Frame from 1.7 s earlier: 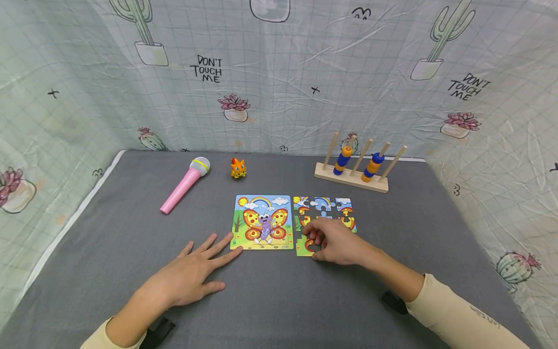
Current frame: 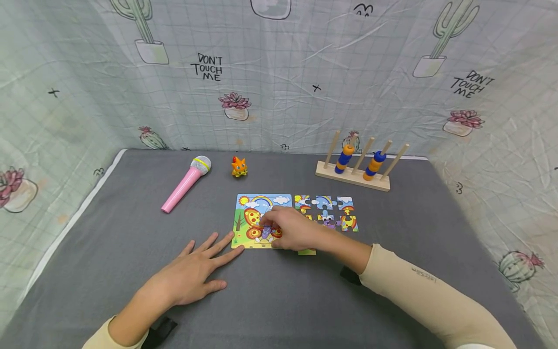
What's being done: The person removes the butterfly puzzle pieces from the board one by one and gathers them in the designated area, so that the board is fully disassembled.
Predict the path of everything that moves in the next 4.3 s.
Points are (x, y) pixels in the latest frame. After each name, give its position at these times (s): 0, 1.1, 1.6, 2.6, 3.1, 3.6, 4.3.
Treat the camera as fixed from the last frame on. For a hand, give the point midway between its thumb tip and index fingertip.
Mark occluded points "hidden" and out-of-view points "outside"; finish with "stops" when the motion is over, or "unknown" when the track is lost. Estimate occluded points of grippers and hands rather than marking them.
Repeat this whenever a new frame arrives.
butterfly lower-body puzzle piece: (263, 237) (265, 233) (264, 230) (269, 227) (281, 236) (306, 239) (329, 244)
right hand: (264, 237) (260, 237) (260, 236) (265, 236) (282, 237) (305, 241) (328, 245)

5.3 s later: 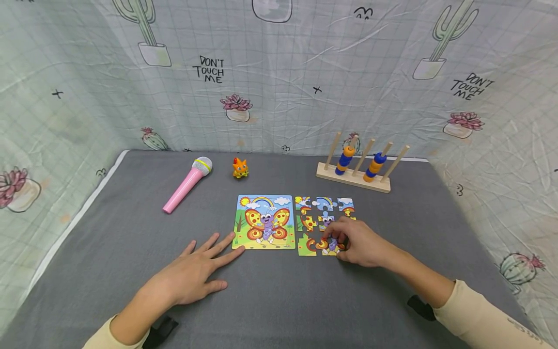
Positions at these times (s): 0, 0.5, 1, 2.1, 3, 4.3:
green corner puzzle piece with orange wing: (282, 237) (282, 237) (282, 237) (281, 236) (281, 236) (293, 235)
right hand: (329, 248) (324, 241) (294, 237) (278, 237) (278, 238) (292, 238)

